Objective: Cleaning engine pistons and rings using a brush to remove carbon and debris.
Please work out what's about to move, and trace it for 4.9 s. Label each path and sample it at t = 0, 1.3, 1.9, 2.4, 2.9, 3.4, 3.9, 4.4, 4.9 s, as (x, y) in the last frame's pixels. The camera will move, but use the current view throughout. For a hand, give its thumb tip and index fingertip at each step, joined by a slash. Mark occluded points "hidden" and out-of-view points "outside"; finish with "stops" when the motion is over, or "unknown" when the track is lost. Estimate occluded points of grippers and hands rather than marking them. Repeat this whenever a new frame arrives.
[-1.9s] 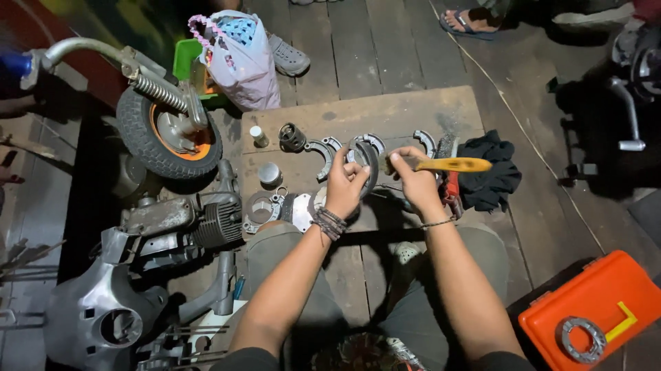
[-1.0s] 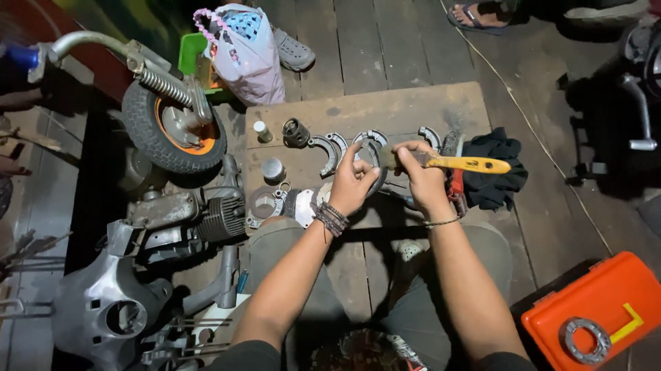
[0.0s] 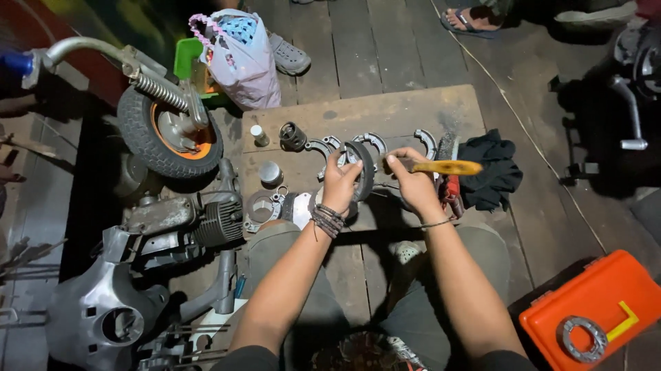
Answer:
yellow-handled brush: (432, 166) (432, 168) (425, 170) (413, 187) (428, 183) (406, 198) (405, 192) (414, 184) (405, 189)
curved metal brake shoe: (366, 167) (358, 161) (361, 160) (358, 159) (353, 155) stops
left hand: (361, 161)/(344, 150) (355, 158)/(331, 151) (356, 160)/(335, 150) (351, 157)/(331, 150) (345, 153)/(337, 143) (340, 152)/(330, 143) (342, 154)/(326, 145) (340, 153)/(323, 147) (347, 153)/(327, 148)
right hand: (389, 158)/(387, 156) (383, 162)/(380, 155) (388, 159)/(383, 155) (373, 166)/(368, 163) (386, 160)/(379, 154) (370, 172)/(368, 163) (375, 179)/(368, 169) (380, 177)/(374, 167) (370, 180)/(365, 172)

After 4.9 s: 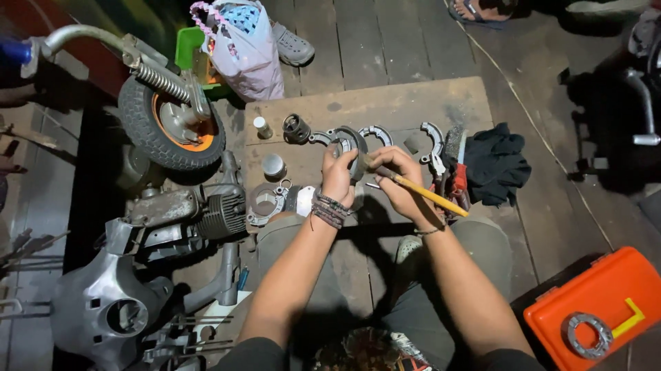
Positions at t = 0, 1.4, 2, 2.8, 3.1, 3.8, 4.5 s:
yellow-handled brush: (412, 185) (408, 186) (423, 184) (430, 167) (420, 172) (434, 183) (417, 195)
curved metal brake shoe: (358, 148) (360, 151) (353, 149) (357, 143) (354, 146) (344, 137) (343, 147)
left hand: (353, 147)/(333, 142) (353, 148)/(356, 149) (347, 150)/(355, 158) (355, 149)/(358, 148) (353, 148)/(348, 144) (343, 140)/(349, 143) (344, 150)/(346, 153)
right hand: (376, 176)/(372, 167) (382, 170)/(376, 160) (380, 174)/(377, 164) (394, 162)/(390, 151) (388, 166)/(384, 155) (387, 170)/(387, 158) (381, 178)/(379, 171)

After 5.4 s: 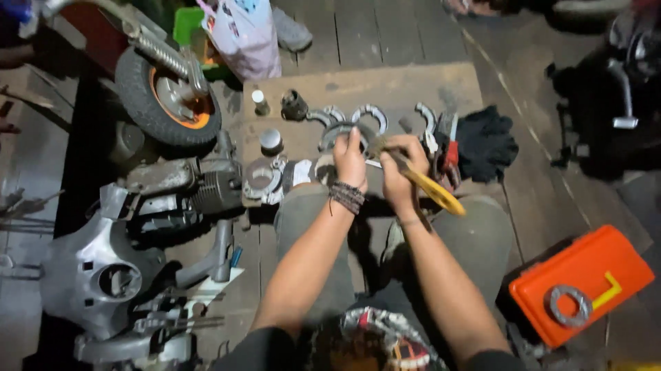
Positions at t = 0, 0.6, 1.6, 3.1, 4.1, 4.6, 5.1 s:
yellow-handled brush: (416, 177) (433, 186) (431, 177) (455, 174) (466, 172) (469, 173) (463, 159)
curved metal brake shoe: (347, 129) (355, 131) (355, 127) (392, 144) (400, 148) (396, 146) (404, 148)
left hand: (353, 130)/(353, 129) (362, 136)/(359, 133) (361, 134)/(356, 128) (382, 150)/(389, 154) (388, 161)/(381, 170) (389, 160)/(380, 167) (394, 163)/(385, 169)
right hand: (383, 155)/(385, 148) (402, 162)/(404, 156) (388, 161)/(389, 158) (426, 152)/(421, 152) (436, 149)/(429, 151) (441, 144)/(437, 148) (432, 137)/(429, 138)

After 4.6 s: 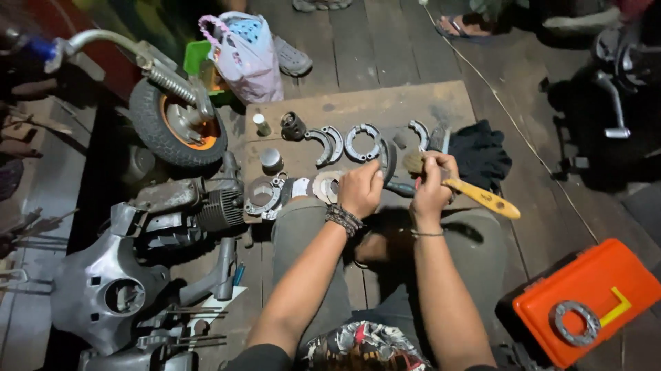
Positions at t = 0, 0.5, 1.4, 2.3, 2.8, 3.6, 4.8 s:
yellow-handled brush: (461, 185) (455, 172) (449, 157) (465, 133) (455, 136) (427, 164) (454, 118)
curved metal brake shoe: (388, 161) (396, 163) (394, 140) (395, 134) (396, 142) (360, 141) (346, 171)
left hand: (382, 174)/(374, 182) (388, 177)/(379, 184) (391, 153)/(387, 156) (388, 157)/(382, 157) (388, 159)/(380, 161) (358, 139)/(353, 134) (350, 185)/(346, 182)
right hand: (432, 158)/(428, 161) (424, 152)/(421, 152) (416, 130)/(415, 130) (434, 110)/(435, 113) (423, 124)/(420, 126) (388, 147)/(388, 147) (412, 111)/(421, 113)

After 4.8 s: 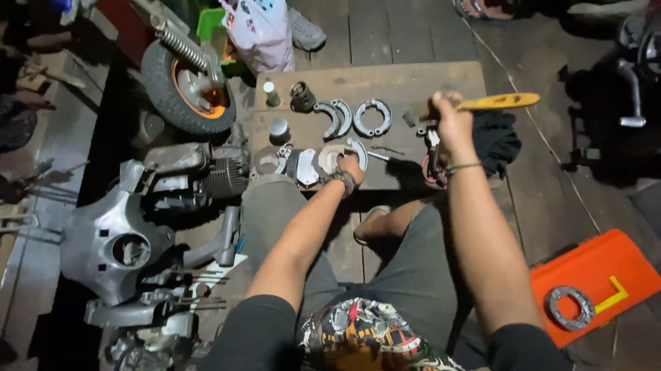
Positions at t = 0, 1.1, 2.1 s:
yellow-handled brush: (477, 104) (452, 90) (445, 104)
curved metal brake shoe: (359, 153) (374, 158) (377, 163)
left hand: (361, 168)/(357, 165) (383, 165)/(378, 159) (433, 225)/(433, 244)
right hand: (433, 94)/(442, 97) (418, 111)/(424, 115) (427, 129)/(430, 130)

